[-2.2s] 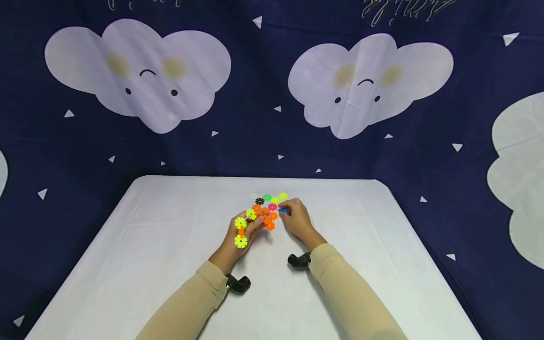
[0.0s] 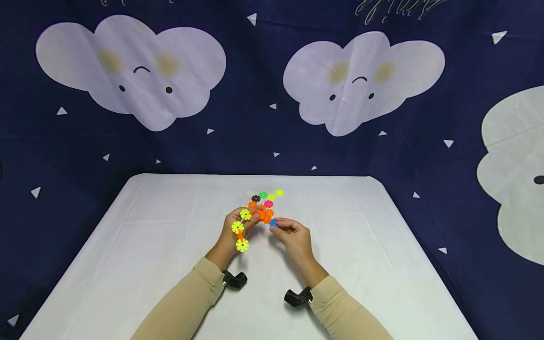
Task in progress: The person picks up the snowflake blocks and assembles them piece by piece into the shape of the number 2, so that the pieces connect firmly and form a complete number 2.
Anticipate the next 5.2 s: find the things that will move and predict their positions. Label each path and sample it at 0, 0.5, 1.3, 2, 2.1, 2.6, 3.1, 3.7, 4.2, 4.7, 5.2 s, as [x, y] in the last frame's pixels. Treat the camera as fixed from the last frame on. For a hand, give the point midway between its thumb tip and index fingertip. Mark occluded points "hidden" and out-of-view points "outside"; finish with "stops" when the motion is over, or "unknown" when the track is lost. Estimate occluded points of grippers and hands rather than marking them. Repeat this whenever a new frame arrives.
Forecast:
yellow and orange snowflake block chain: [246, 216] [246, 217] [239, 209] [240, 209] [239, 209] [239, 209] [240, 210] [241, 209] [241, 210] [242, 211] [235, 207]
orange snowflake block: [267, 218] [267, 218] [260, 216] [259, 217] [259, 218] [259, 217] [259, 217] [261, 217] [262, 218] [263, 219] [255, 212]
blue snowflake block: [273, 223] [274, 223] [266, 219] [266, 220] [266, 220] [267, 221] [267, 220] [267, 223] [267, 224] [268, 226] [261, 219]
orange snowflake block: hidden hidden [270, 213] [273, 216] [276, 219] [277, 222] [276, 226] [275, 228] [274, 230] [273, 231] [267, 223]
left hand: [259, 212] [261, 214] [252, 206] [253, 206] [253, 206] [253, 207] [253, 207] [254, 210] [255, 211] [256, 212] [249, 206]
right hand: [274, 227] [275, 226] [279, 215] [269, 217] [271, 220] [278, 224] [277, 229] [276, 231] [275, 233] [274, 235] [284, 219]

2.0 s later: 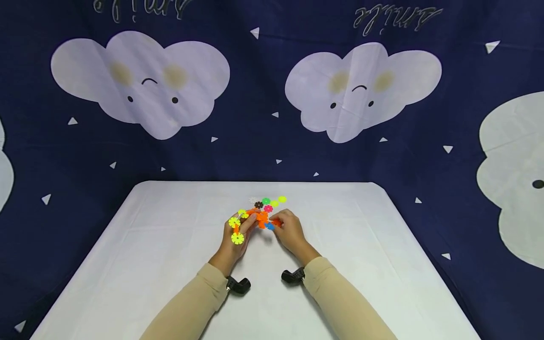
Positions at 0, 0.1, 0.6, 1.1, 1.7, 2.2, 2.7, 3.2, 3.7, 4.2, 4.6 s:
orange snowflake block: [276, 222] [279, 225] [281, 228] [279, 232] [278, 233] [277, 235] [276, 237] [270, 229] stops
right hand: [272, 223] [274, 226] [282, 229] [280, 234] [279, 237] [278, 239] [277, 240] [287, 225] [265, 226] [270, 227] [279, 231]

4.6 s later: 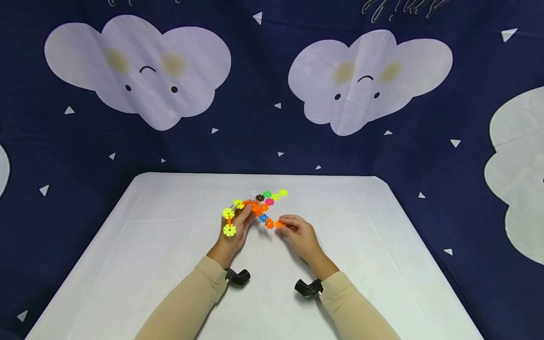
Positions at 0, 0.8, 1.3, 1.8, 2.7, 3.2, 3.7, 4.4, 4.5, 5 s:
yellow snowflake block: [283, 193] [283, 193] [283, 193] [283, 193] [283, 193] [283, 193] [283, 193] [283, 195] [284, 198] [288, 223]
left hand: [252, 204] [251, 203] [251, 203] [252, 206] [256, 203] [267, 214] [262, 213] stops
right hand: [280, 225] [279, 230] [279, 228] [280, 229] [280, 228] [279, 228] [292, 211] [281, 193] [282, 196] [288, 224]

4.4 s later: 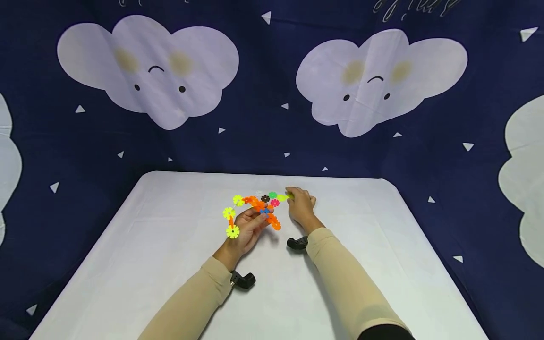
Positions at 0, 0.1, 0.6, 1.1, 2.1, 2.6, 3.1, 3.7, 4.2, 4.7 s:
yellow and orange snowflake block chain: [239, 200] [239, 201] [240, 201] [239, 203] [239, 204] [241, 205] [234, 220] [226, 203] [219, 195] [220, 191]
orange snowflake block: [258, 205] [259, 205] [259, 205] [259, 206] [260, 207] [261, 208] [256, 215] [247, 203] [240, 196] [240, 194]
blue snowflake block: [266, 211] [266, 212] [266, 212] [266, 211] [266, 212] [268, 213] [264, 219] [255, 207] [247, 201] [247, 198]
orange snowflake block: [272, 219] [272, 219] [272, 218] [272, 218] [273, 218] [276, 219] [273, 221] [263, 209] [254, 205] [254, 203]
orange snowflake block: [277, 226] [277, 226] [277, 225] [277, 224] [278, 224] [281, 225] [282, 225] [270, 212] [262, 207] [260, 207]
yellow snowflake block: [289, 196] [290, 199] [294, 224] [286, 231] [286, 229] [286, 229] [288, 228] [274, 219] [267, 214] [264, 214]
left hand: [266, 213] [266, 213] [267, 212] [267, 211] [268, 213] [269, 216] [281, 221] [269, 214] [258, 208] [257, 207]
right hand: [287, 194] [288, 197] [294, 226] [289, 231] [286, 231] [287, 231] [287, 230] [293, 221] [274, 216] [269, 206]

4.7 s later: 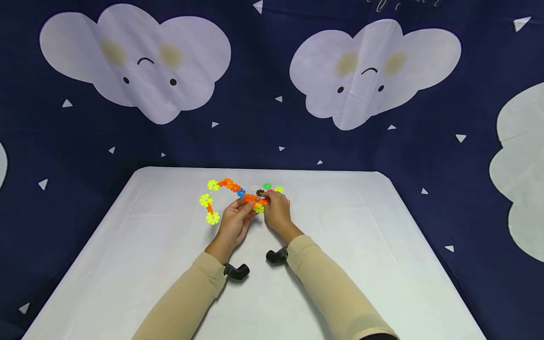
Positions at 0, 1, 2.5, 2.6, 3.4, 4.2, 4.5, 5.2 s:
yellow and orange snowflake block chain: [214, 186] [215, 185] [238, 174] [244, 173] [256, 166] [225, 161] [223, 160] [230, 160]
orange snowflake block: [235, 188] [235, 187] [256, 183] [260, 182] [267, 181] [240, 171] [237, 170] [244, 171]
blue snowflake block: [241, 193] [242, 193] [259, 188] [263, 187] [268, 188] [241, 178] [239, 177] [246, 179]
orange snowflake block: [249, 197] [250, 198] [264, 196] [267, 196] [267, 197] [244, 185] [243, 185] [249, 187]
orange snowflake block: [255, 201] [256, 202] [268, 201] [269, 201] [267, 203] [247, 191] [245, 191] [251, 193]
yellow snowflake block: [258, 208] [260, 209] [270, 208] [272, 208] [266, 211] [252, 201] [247, 197] [252, 199]
orange snowflake block: [264, 201] [268, 218] [273, 216] [274, 216] [264, 218] [253, 201] [247, 205] [252, 208]
left hand: [252, 202] [253, 200] [260, 202] [262, 204] [270, 212] [250, 199] [248, 200] [253, 202]
right hand: [264, 200] [268, 218] [273, 217] [274, 216] [267, 224] [260, 208] [252, 204] [253, 213]

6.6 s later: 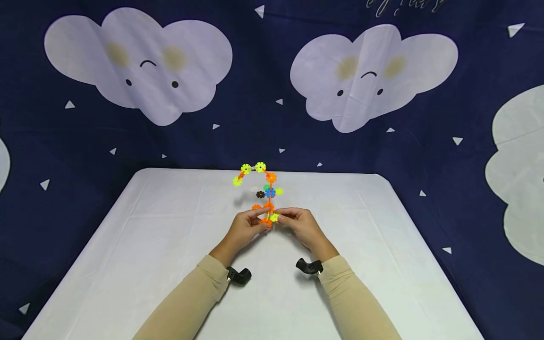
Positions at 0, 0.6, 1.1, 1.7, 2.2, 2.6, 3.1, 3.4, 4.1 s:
yellow and orange snowflake block chain: [260, 168] [263, 169] [271, 171] [267, 168] [256, 165] [253, 164] [246, 162] [249, 163] [261, 166]
orange snowflake block: [271, 185] [273, 186] [279, 191] [276, 187] [267, 182] [265, 181] [258, 177] [261, 179] [271, 184]
blue snowflake block: [270, 193] [272, 194] [277, 198] [275, 195] [266, 190] [265, 188] [258, 185] [261, 187] [269, 192]
orange snowflake block: [270, 201] [272, 202] [275, 207] [274, 203] [266, 197] [265, 196] [259, 193] [262, 194] [267, 199]
orange snowflake block: [269, 208] [271, 209] [275, 213] [273, 210] [266, 204] [265, 203] [261, 199] [262, 200] [266, 205]
yellow snowflake block: [269, 215] [270, 216] [271, 221] [270, 218] [265, 211] [264, 211] [260, 206] [262, 208] [264, 213]
orange snowflake block: [266, 223] [268, 224] [270, 227] [268, 223] [264, 219] [262, 217] [259, 213] [260, 216] [262, 218]
yellow snowflake block: [275, 217] [275, 220] [275, 224] [273, 221] [270, 215] [269, 214] [266, 210] [266, 212] [267, 216]
orange snowflake block: [256, 208] [256, 208] [256, 208] [256, 208] hidden hidden hidden hidden [278, 213]
right hand: [277, 215] [279, 218] [278, 222] [276, 220] [272, 210] [265, 215] [261, 208] [269, 209] [280, 211]

